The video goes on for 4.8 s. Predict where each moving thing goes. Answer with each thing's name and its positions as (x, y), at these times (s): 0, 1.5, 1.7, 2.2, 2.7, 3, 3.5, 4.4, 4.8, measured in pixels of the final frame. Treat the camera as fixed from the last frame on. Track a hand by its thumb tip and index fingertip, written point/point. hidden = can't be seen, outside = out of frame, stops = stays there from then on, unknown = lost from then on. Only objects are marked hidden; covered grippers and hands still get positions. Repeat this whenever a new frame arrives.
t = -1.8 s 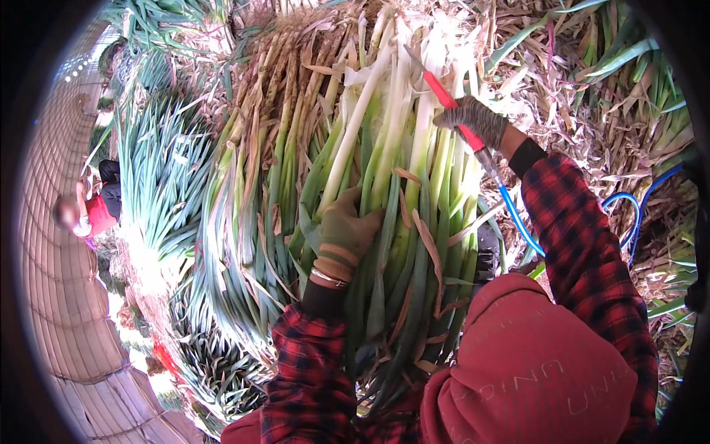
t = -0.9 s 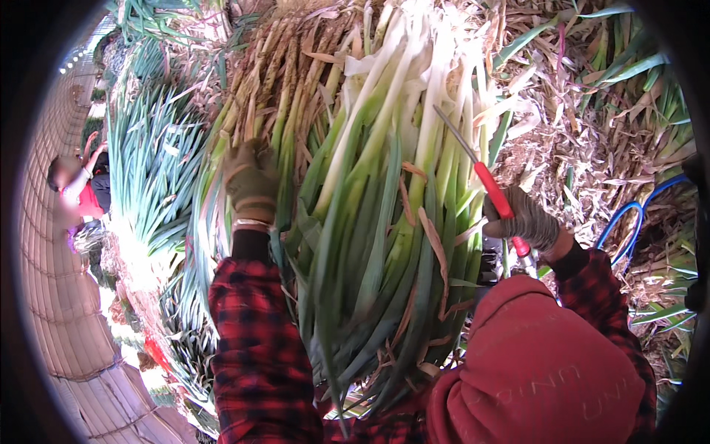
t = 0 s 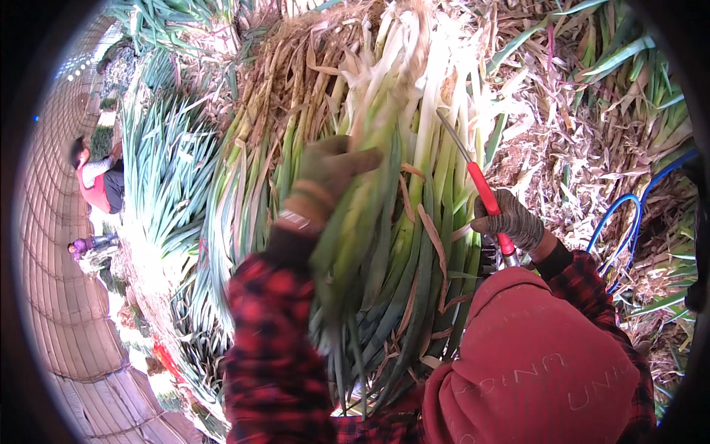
red air blow gun with blue hose: (488, 200) (474, 92) (483, 155) (483, 193) (494, 197) (489, 226) (467, 246) (467, 102) (462, 69)
handful of green onions: (361, 183) (407, 201) (410, 199) (410, 199) (410, 199) hidden hidden hidden hidden
handful of green onions: hidden hidden hidden (234, 178) (258, 177) (389, 175) (382, 181) (386, 179) (389, 180)
left hand: (377, 155)/(367, 155) (420, 209)/(398, 176) (267, 134)/(255, 127) (244, 187)/(233, 179) (263, 178)/(278, 173) (403, 175)/(385, 165) (397, 187)/(380, 163) (401, 187)/(392, 168) (402, 183)/(388, 171)
right hand: (474, 227)/(487, 228) (453, 95)/(460, 103) (464, 175)/(486, 178) (468, 225)/(486, 218) (478, 226)/(497, 224) (482, 260)/(496, 252) (464, 277)/(477, 256) (448, 109)/(461, 119) (443, 71)/(445, 78)

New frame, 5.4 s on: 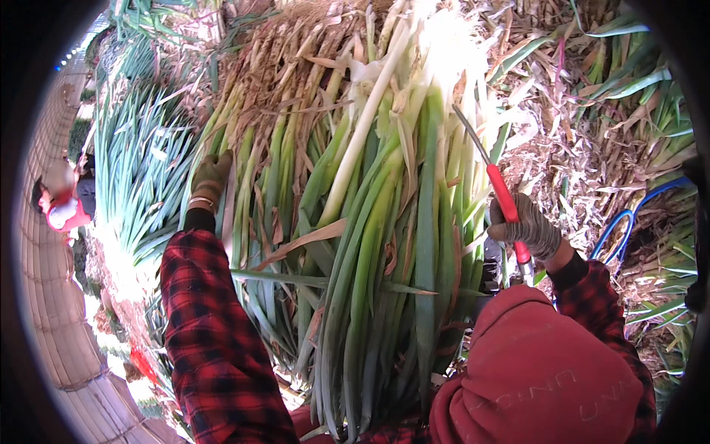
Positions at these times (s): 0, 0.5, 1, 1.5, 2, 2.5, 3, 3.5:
red air blow gun with blue hose: (506, 204) (512, 219) (510, 240) (498, 264) (488, 197) (472, 103) (505, 209) (507, 231)
handful of green onions: (216, 161) (215, 179) (179, 231) (404, 216) (404, 213) (410, 217) (393, 212) (393, 212)
left hand: (229, 151)/(215, 156) (226, 185)/(220, 186) (178, 276)/(177, 263) (411, 252)/(389, 239) (405, 253)/(381, 241) (419, 253)/(400, 241) (250, 152)/(240, 146) (213, 194)/(201, 192)
right hand: (488, 235)/(504, 233) (494, 255)/(508, 246) (495, 277)/(507, 267) (495, 291)/(500, 276) (478, 222)/(485, 219) (454, 109)/(466, 123) (494, 242)/(503, 234) (496, 270)/(509, 258)

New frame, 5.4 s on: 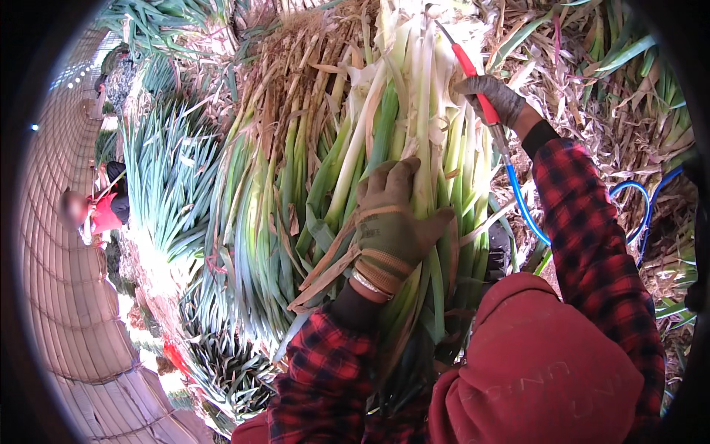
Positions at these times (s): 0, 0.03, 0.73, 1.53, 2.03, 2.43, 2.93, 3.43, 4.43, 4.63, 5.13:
red air blow gun with blue hose: (474, 82) (476, 85) (505, 223) (508, 228) (534, 295) (526, 269) (519, 155) (520, 131) (498, 221) (502, 178) (553, 166)
handful of green onions: (419, 200) (421, 201) (406, 194) (406, 194) hidden hidden hidden hidden hidden hidden hidden
handful of green onions: hidden hidden (251, 174) (349, 187) (434, 199) (431, 211) (432, 203) (444, 204) (468, 176) stops
bunch of thin unpeeled green onions: hidden hidden hidden hidden hidden hidden hidden hidden (283, 154) (285, 151) (289, 139)
left hand: (440, 211)/(411, 163) (441, 211)/(413, 163) (268, 172)/(247, 163) (366, 184)/(355, 167) (462, 220)/(430, 160) (455, 226)/(429, 163) (456, 226)/(435, 167) (463, 226)/(444, 172) (315, 150)/(284, 139) (314, 151)/(283, 138) (310, 140)/(288, 124)
right hand: (454, 87)/(467, 99) (456, 92)/(469, 104) (495, 267)/(515, 251) (495, 258)/(508, 252) (515, 325)/(523, 306) (503, 295)/(514, 281) (486, 161)/(493, 168) (487, 131)/(489, 141) (499, 256)/(513, 242) (501, 194)/(504, 191) (544, 167)/(554, 158)

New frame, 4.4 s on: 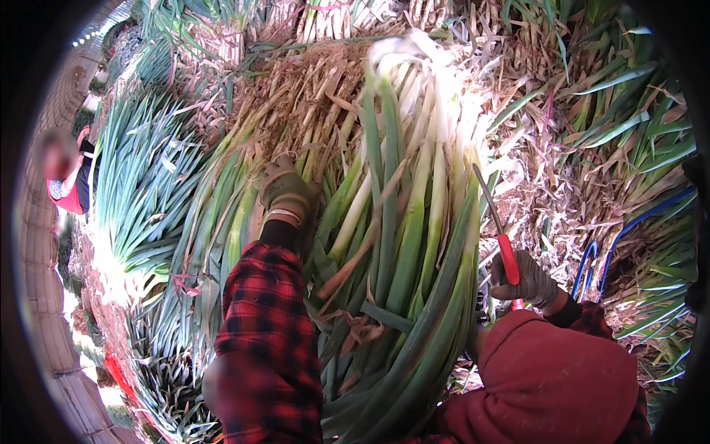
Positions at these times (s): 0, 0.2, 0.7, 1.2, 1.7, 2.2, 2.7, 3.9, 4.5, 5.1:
red air blow gun with blue hose: (509, 264) (507, 231) (530, 223) (525, 211) stops
bunch of thin unpeeled green onions: (283, 178) (285, 175) (289, 164) (251, 166) (300, 169) (254, 171) (225, 164) (254, 167) (105, 221) (140, 210)
left hand: (317, 181)/(285, 163) (315, 182)/(285, 162) (311, 169)/(290, 148) (280, 154)/(267, 139) (322, 161)/(311, 155) (278, 157)/(260, 154) (230, 153)/(234, 140) (265, 152)/(263, 140) (95, 201)/(105, 194) (143, 206)/(143, 190)
right hand: (492, 296)/(501, 284) (491, 244)/(491, 241) (517, 223)/(526, 215) (509, 198)/(515, 179) (401, 214)/(397, 192) (393, 211)/(393, 197) (314, 115)/(319, 113) (295, 137)/(300, 125) (258, 205)/(257, 184) (324, 144)/(341, 137)

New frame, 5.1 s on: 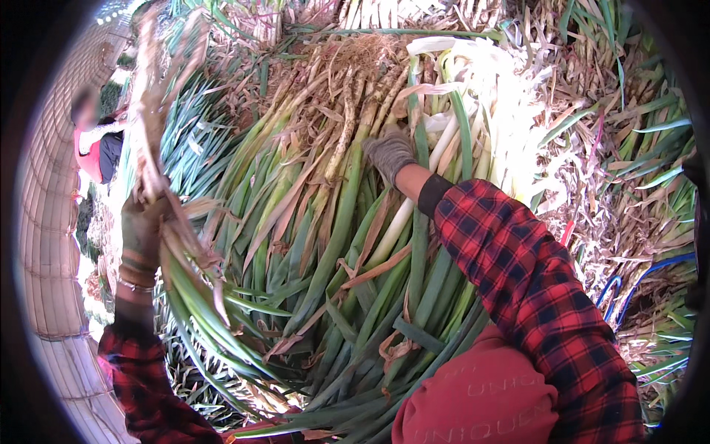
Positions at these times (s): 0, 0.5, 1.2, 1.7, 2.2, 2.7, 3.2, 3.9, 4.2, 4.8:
bunch of thin unpeeled green onions: (158, 205) (299, 151) (72, 286) hidden (234, 409) hidden hidden hidden hidden hidden
large bundle of peeled green onions: (438, 233) (438, 233) (438, 233) (438, 233) (438, 233) (438, 233) (492, 245) (535, 274) (518, 268) (496, 264)
left hand: (161, 202)/(161, 184) (319, 145)/(308, 124) (74, 275)/(76, 253) unknown
right hand: (362, 141)/(380, 135) (342, 114)/(349, 120) (341, 217)/(332, 186) (380, 199)/(373, 180) (508, 226)/(509, 201) (516, 235)/(507, 235) (494, 232)/(496, 212) (536, 250)/(504, 236) (536, 256)/(505, 243) (487, 277)/(474, 266)

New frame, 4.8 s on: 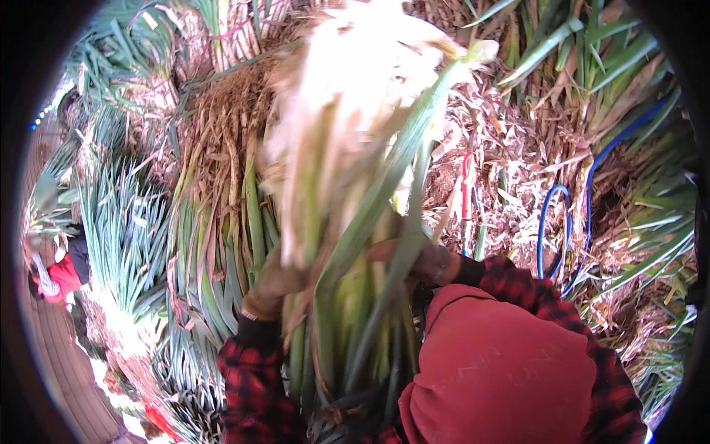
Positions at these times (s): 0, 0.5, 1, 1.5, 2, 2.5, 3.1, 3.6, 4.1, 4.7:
large bundle of peeled green onions: (344, 228) (322, 237) (299, 255) (162, 410) outside hidden hidden hidden hidden hidden
left hand: (303, 273)/(308, 230) (260, 263)/(273, 271) (253, 291)/(261, 267) unknown
right hand: (365, 241)/(357, 235) (348, 197)/(322, 200) (277, 257)/(268, 220) unknown

